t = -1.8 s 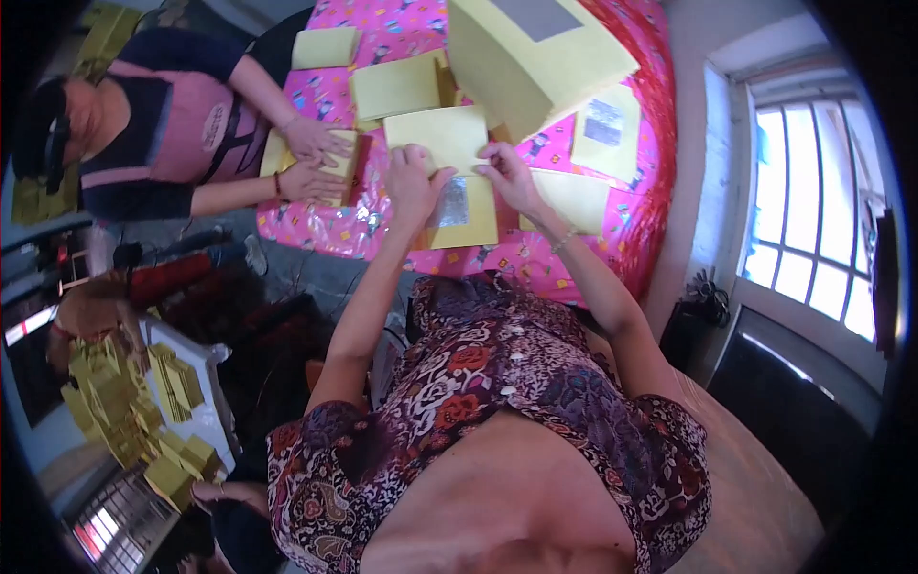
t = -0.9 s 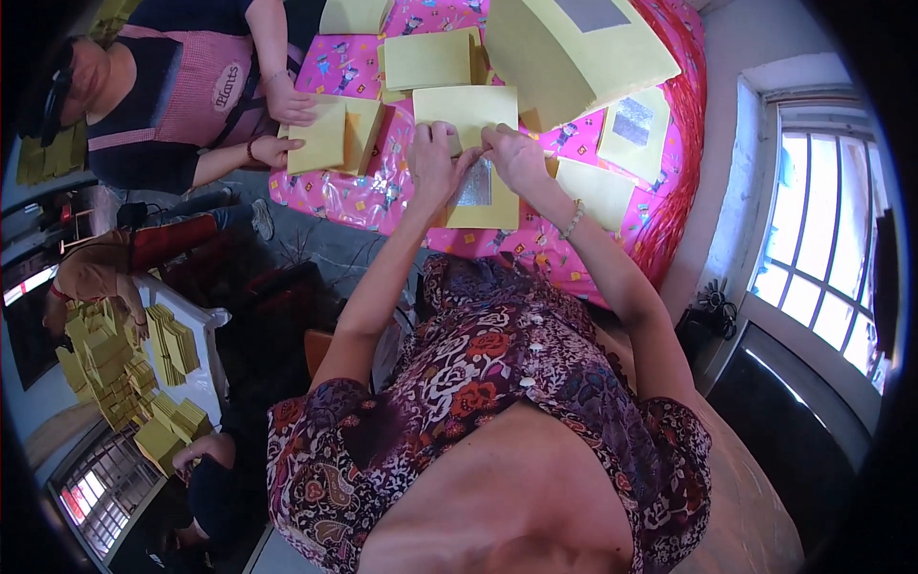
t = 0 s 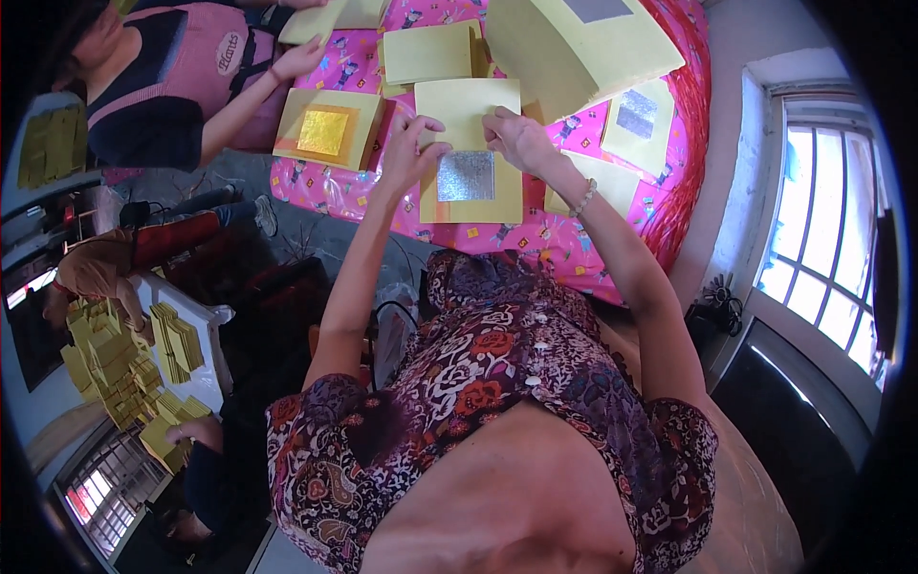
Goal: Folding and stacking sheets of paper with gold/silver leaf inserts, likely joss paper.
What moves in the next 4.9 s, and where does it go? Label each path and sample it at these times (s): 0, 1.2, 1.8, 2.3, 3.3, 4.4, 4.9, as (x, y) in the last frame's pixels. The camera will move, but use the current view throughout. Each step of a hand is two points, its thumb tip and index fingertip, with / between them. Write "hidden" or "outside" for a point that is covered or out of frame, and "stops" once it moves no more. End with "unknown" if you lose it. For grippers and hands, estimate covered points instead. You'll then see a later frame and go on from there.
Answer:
yellow joss paper sheet with silver foil: (466, 113) (469, 107) (470, 108) (536, 134) (579, 177) stops
left hand: (444, 147)/(433, 128) (430, 139)/(437, 125) (430, 124)/(413, 111) (487, 150)/(477, 126) (547, 183)/(539, 169) (553, 186)/(544, 165) (566, 178)/(535, 148)
right hand: (492, 143)/(494, 134) (490, 146)/(493, 126) (487, 146)/(499, 135) (562, 159)/(576, 142) (598, 189)/(605, 188) (600, 189)/(603, 195) (613, 181)/(614, 186)

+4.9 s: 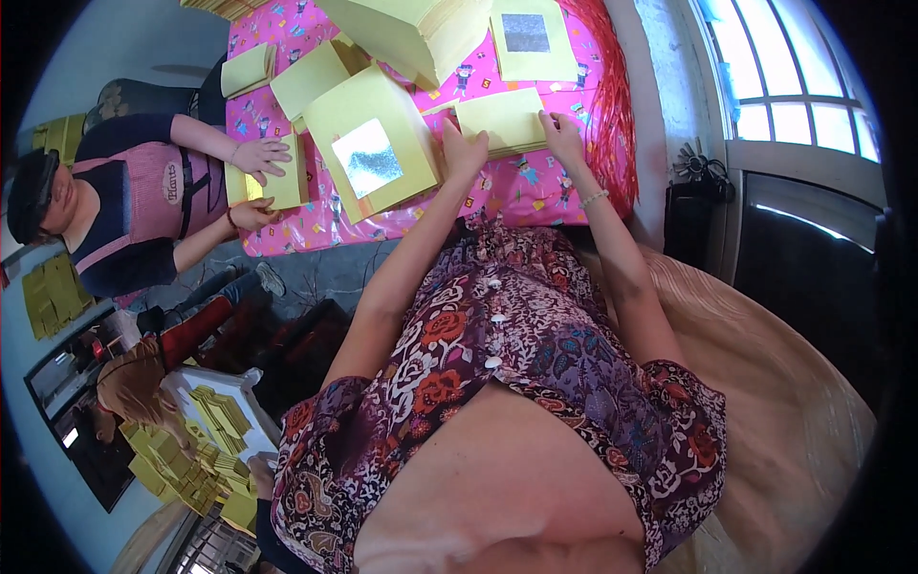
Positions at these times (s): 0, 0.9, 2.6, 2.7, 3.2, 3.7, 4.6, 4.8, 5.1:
yellow joss paper sheet with silver foil: (501, 119) (451, 135) stops
yellow joss paper sheet with silver foil: (369, 142) (350, 148) (350, 145) (350, 145) (347, 143) (335, 151) (325, 148) (322, 146) (322, 125)
left hand: (483, 132)/(441, 116) (382, 211)/(373, 171) (368, 182)/(365, 187) (369, 180)/(364, 189) (364, 183)/(364, 185) (335, 211)/(316, 172) (301, 186)/(299, 183) (298, 183)/(297, 188) (294, 163)/(294, 166)
right hand: (540, 112)/(549, 115) (411, 198)/(396, 179) (390, 169)/(401, 162) (390, 169)/(402, 162) (387, 170)/(394, 164) (376, 170)/(386, 164) (373, 155)/(381, 140) (375, 152)/(389, 143) (369, 122)/(388, 121)

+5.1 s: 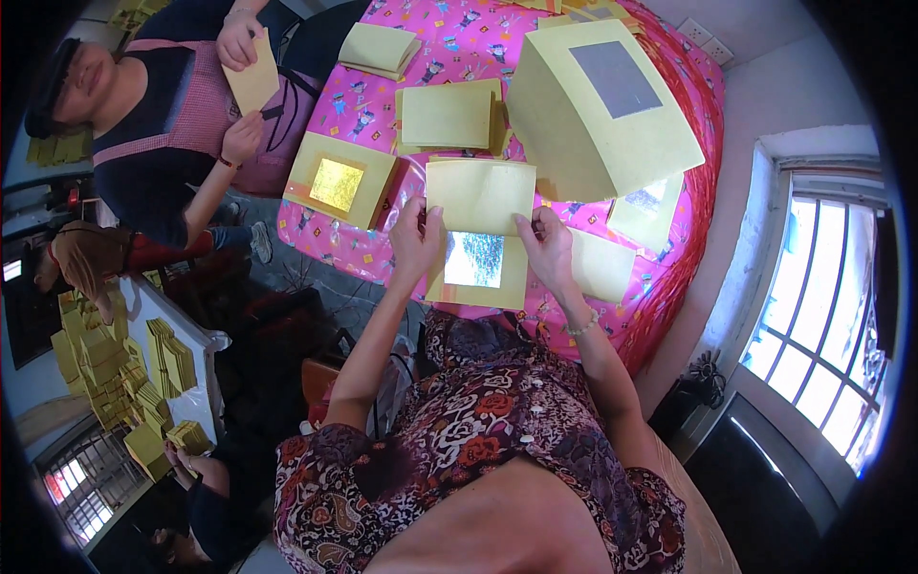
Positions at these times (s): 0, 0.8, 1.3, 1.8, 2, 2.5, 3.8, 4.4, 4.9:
left hand: (435, 209)/(430, 210) (435, 210)/(420, 201) (438, 220)/(435, 215) (461, 220)/(450, 209) (482, 222)/(463, 204) (489, 233)/(474, 212) (492, 236)/(475, 209) (456, 230)/(454, 210) (433, 227)/(457, 213)
right hand: (518, 220)/(531, 227) (518, 221)/(531, 229) (517, 230)/(534, 234) (514, 225)/(522, 223) (516, 222)/(522, 221) (510, 236)/(520, 233) (503, 235)/(508, 231) stops

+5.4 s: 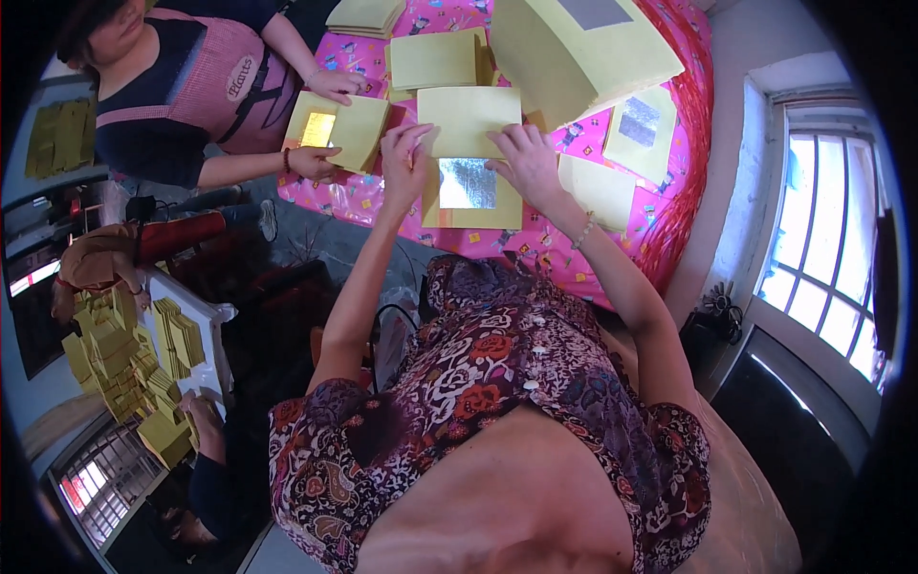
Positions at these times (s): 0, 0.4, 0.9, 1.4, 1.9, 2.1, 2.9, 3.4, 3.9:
yellow joss paper sheet with silver foil: (469, 122) (473, 119) (516, 136) (603, 187) (586, 186) (584, 185) (588, 183) stops
yellow joss paper sheet with silver foil: (470, 174) (470, 174) (470, 174) (470, 174) (470, 174) (470, 174) (470, 174) (470, 174) (468, 144)
left hand: (426, 148)/(430, 128) (434, 141)/(411, 134) (470, 157)/(465, 137) (569, 191)/(564, 176) (553, 192)/(546, 180) (551, 192)/(542, 178) (572, 195)/(549, 159) (520, 208)/(525, 188) (455, 210)/(464, 181)
right hand: (492, 160)/(496, 138) (492, 158)/(496, 144) (554, 167)/(570, 147) (619, 207)/(631, 201) (607, 204)/(619, 200) (604, 205)/(618, 200) (618, 194)/(632, 192) (558, 192)/(560, 178) (494, 214)/(490, 188)

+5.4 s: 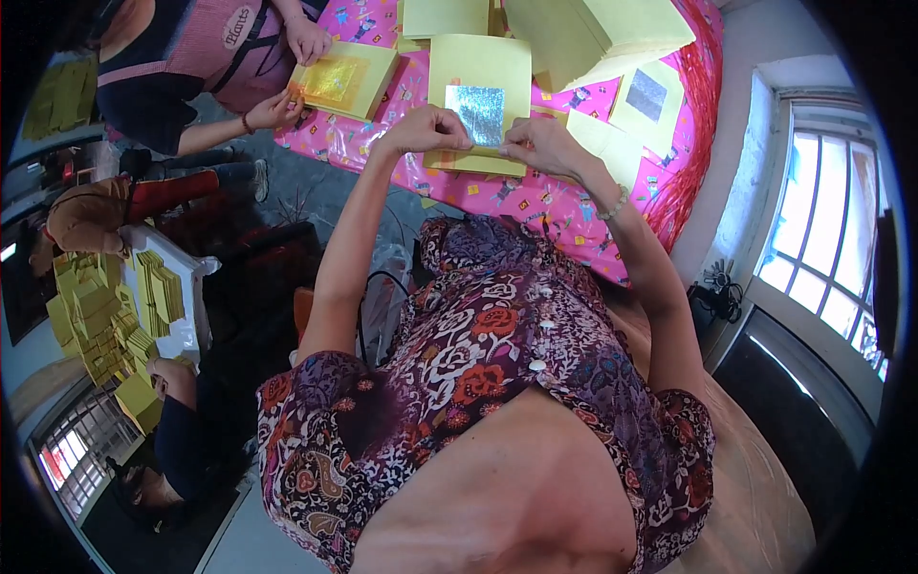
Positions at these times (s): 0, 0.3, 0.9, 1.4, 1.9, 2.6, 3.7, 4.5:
yellow joss paper sheet with silver foil: (479, 100) (481, 105) (473, 94) (481, 81) stops
left hand: (465, 147)/(463, 147) (455, 172)/(459, 148) (432, 121)/(431, 107) (441, 98)/(423, 81) (444, 88)/(424, 71) (445, 82)/(421, 58) (444, 85)/(409, 64) (445, 103)/(447, 99)
right hand: (504, 151)/(511, 147) (505, 157)/(510, 151) (517, 170)/(515, 126) (525, 110)/(539, 113) (525, 98)/(542, 109) (527, 91)/(538, 103) (525, 94)/(540, 107) (523, 109)/(532, 104)

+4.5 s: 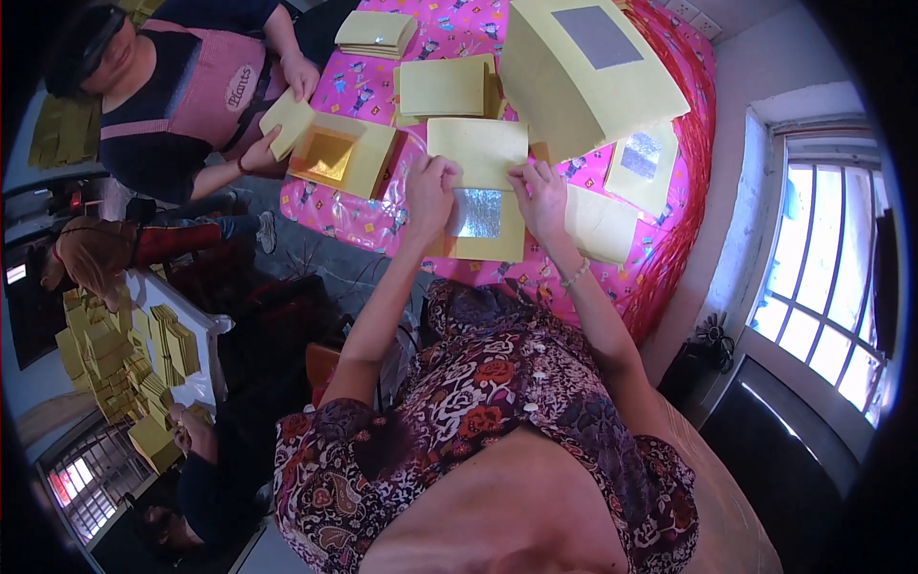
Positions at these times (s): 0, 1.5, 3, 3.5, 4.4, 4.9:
yellow joss paper sheet with silver foil: (478, 154) (479, 160) (476, 156) (477, 155) (520, 163) (593, 207)
left hand: (447, 176)/(449, 173) (481, 189)/(461, 172) (438, 183)/(445, 172) (439, 179)/(437, 166) (474, 183)/(469, 163) (564, 216)/(558, 198)
right hand: (513, 180)/(520, 176) (503, 196)/(514, 188) (490, 189)/(496, 180) (493, 193)/(495, 168) (555, 199)/(573, 184) (617, 232)/(619, 234)

